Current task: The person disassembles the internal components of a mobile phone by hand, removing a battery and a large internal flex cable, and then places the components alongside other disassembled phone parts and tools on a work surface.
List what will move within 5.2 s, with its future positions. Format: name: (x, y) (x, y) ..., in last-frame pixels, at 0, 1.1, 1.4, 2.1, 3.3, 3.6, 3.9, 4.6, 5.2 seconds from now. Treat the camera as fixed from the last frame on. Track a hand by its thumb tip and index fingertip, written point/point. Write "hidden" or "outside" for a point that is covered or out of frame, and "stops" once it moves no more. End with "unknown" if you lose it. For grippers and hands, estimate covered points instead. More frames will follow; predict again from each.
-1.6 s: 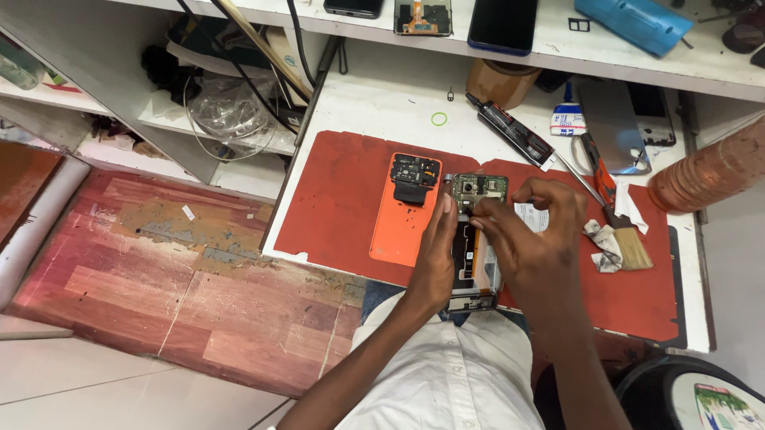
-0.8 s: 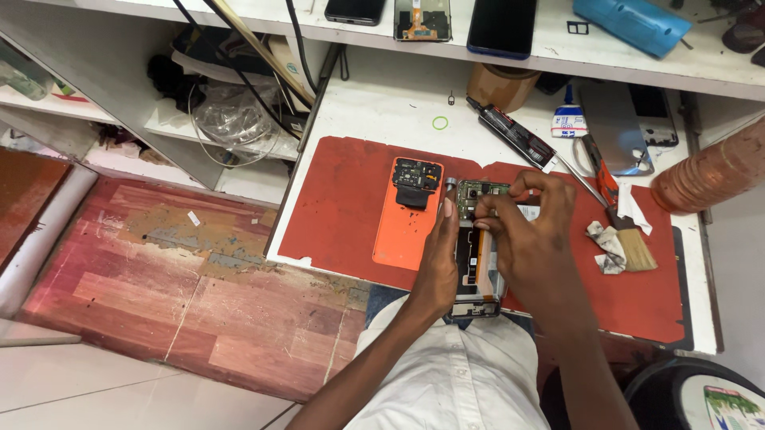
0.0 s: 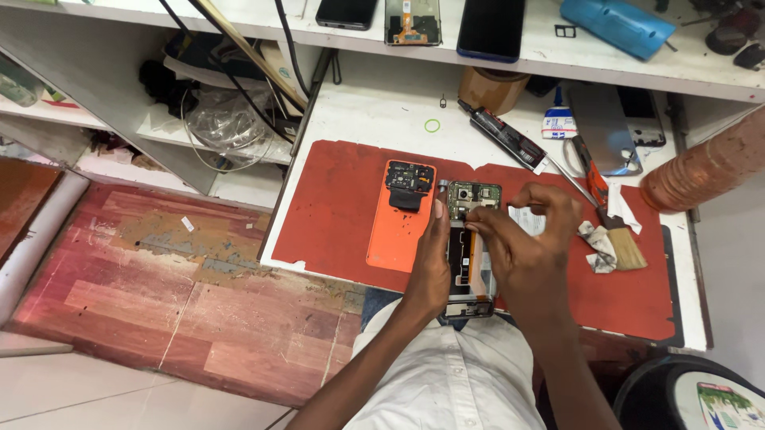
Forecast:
left hand: (435, 215)/(446, 189) (430, 214)/(443, 188) (428, 215)/(460, 192) (436, 220)/(442, 200) (442, 228)/(436, 194) (433, 220)/(437, 198) (444, 235)/(440, 197) (441, 225)/(444, 196) (432, 215)/(451, 196)
right hand: (474, 225)/(476, 210) (489, 235)/(481, 223) (468, 237)/(475, 217) (492, 251)/(480, 238) (477, 261)/(471, 245) (484, 270)/(473, 258) (496, 278)/(477, 270) (489, 285)/(480, 288) (477, 319)/(487, 309)

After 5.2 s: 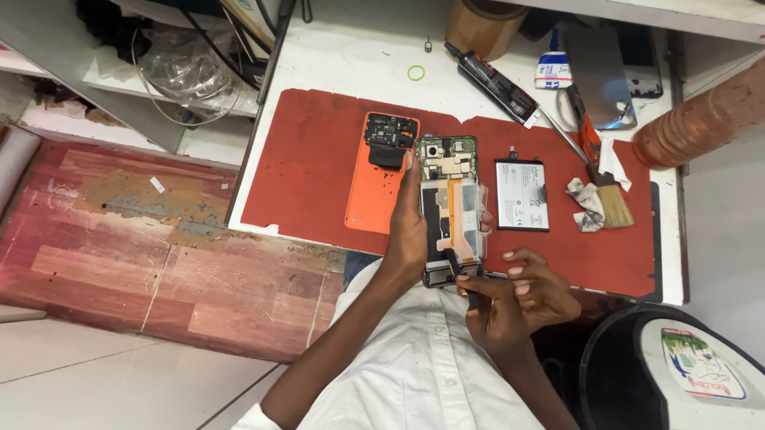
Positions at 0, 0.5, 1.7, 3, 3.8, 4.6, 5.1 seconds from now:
open phone chassis with green circuit board: (451, 210) (438, 211) (435, 210) (419, 214) (380, 202) (315, 180) (313, 173)
white-labelled phone battery: (522, 195) (522, 195) (522, 195) (522, 195) (502, 203) (511, 203) (511, 202)
left hand: (412, 177)/(432, 156) (385, 160)/(463, 172) (380, 157)/(464, 173) (422, 231)/(381, 132) (370, 192)/(331, 131) (281, 168)/(266, 110) (280, 144)/(277, 111)
right hand: (459, 287)/(469, 276) (463, 276)/(472, 275) (524, 185)/(531, 179) (457, 250)/(445, 220) (474, 225)/(537, 178) (525, 192)/(534, 174) (552, 181)/(540, 180)

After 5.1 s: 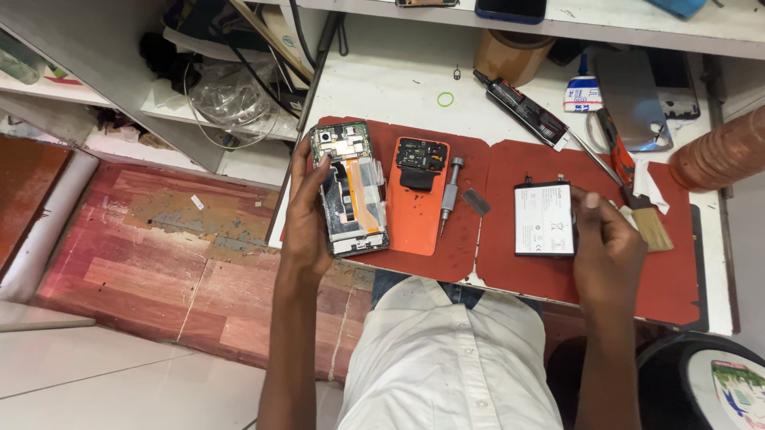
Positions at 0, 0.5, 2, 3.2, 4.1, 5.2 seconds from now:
white-labelled phone battery: (544, 219) (535, 221) (471, 213) (468, 200) (417, 206) (418, 209)
grey precision screwdriver: (449, 196) (449, 196) (449, 196) (449, 196) (449, 196) (468, 195)
left hand: (322, 161)/(319, 132) (307, 157)/(319, 132) (316, 159)/(322, 138) (315, 159)/(321, 137) (317, 159)/(324, 136) (377, 198)/(296, 102)
right hand: (586, 199)/(573, 197) (561, 209)/(559, 192) (490, 185)/(470, 177) (494, 178)/(490, 165) (425, 194)/(446, 170) (457, 203)/(481, 199)

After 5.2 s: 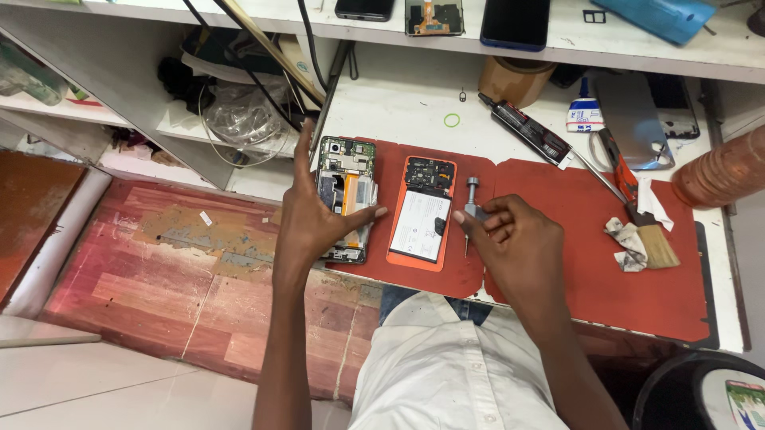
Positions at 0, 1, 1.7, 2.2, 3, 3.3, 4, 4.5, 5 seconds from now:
open phone chassis with green circuit board: (345, 199) (364, 207) (356, 207) stops
crumpled stained tissue: (625, 244) (625, 244) (625, 244) (625, 244) (628, 239) (623, 236) (696, 183) (615, 143) hidden
left hand: (382, 214)/(304, 123) (394, 220)/(338, 154) (457, 265)/(429, 182) (519, 305)/(525, 267) (509, 308)/(533, 291) (491, 298)/(552, 270) (514, 306)/(544, 279) (531, 331)/(522, 307) (538, 324)/(509, 325)
right hand: (459, 220)/(482, 216) (470, 218)/(484, 217) (619, 207)/(639, 194) (636, 207)/(654, 190) (629, 237)/(648, 215) (630, 237)/(649, 216) (716, 184)/(734, 174) (626, 148)/(640, 131) (541, 87)/(561, 17)

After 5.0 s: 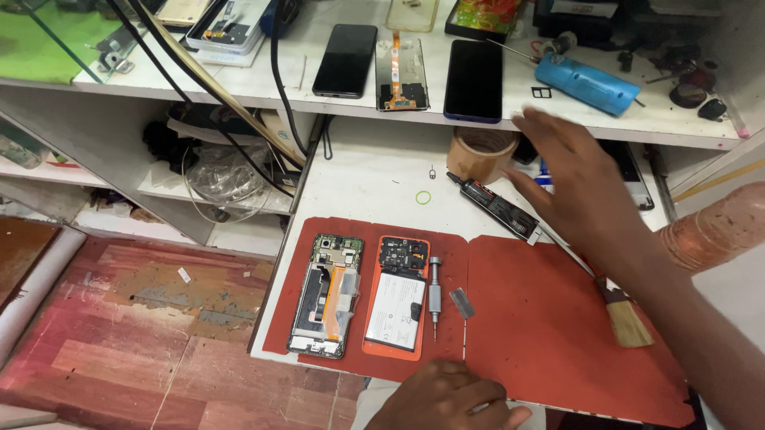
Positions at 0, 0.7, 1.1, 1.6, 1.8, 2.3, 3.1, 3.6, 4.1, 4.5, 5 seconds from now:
blue smartphone body with black battery: (475, 81) (492, 111) (617, 198) (477, 303) (484, 304) (494, 313) (498, 318) (435, 301) (442, 307) (373, 283) (392, 295)
blue phone back cover with black inside: hidden hidden (619, 200) (479, 304) (486, 305) (496, 314) (514, 324) (524, 297) (496, 300) (491, 302) (499, 310)
left hand: (518, 415)/(488, 415) (519, 406)/(536, 401) (517, 312)/(512, 264) (446, 305)/(490, 274) (453, 291)/(499, 272) (461, 293)/(523, 279) (460, 298)/(496, 283) (381, 273)/(448, 243) (383, 273)/(455, 249) (320, 257)/(382, 231) (346, 262)/(406, 251)
right hand: (507, 178)/(521, 119) (534, 158)/(521, 126) (669, 278)/(654, 255) (513, 372)/(513, 318) (494, 377)/(523, 307) (487, 379)/(515, 318) (508, 371)/(522, 325) (522, 329)/(543, 301) (482, 367)/(502, 309) (526, 348)/(541, 315) (526, 355)/(540, 321)

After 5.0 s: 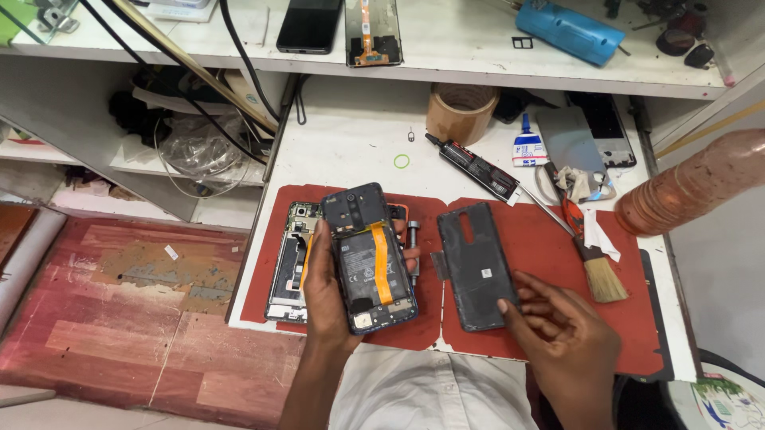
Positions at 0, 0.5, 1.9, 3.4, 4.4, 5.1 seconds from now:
open phone chassis with green circuit board: (294, 263) (294, 263) (294, 263) (313, 256) (279, 240) (302, 219)
grey precision screwdriver: (414, 253) hidden (424, 253) (587, 259) (576, 275) (579, 271)
blue smartphone body with black battery: (369, 258) (447, 260) (513, 267) (518, 272) stops
blue phone back cover with black inside: (477, 266) hidden (455, 272) stops
left hand: (317, 224)/(379, 211) (445, 219)/(426, 197) (434, 284)/(420, 211) (345, 275)/(273, 226) (294, 263)/(227, 185) (326, 250)/(257, 175)
right hand: (504, 309)/(518, 275) (495, 298)/(495, 286) (536, 285)/(545, 284) (568, 260)/(601, 230) (560, 264)/(585, 234) (562, 258)/(582, 239)

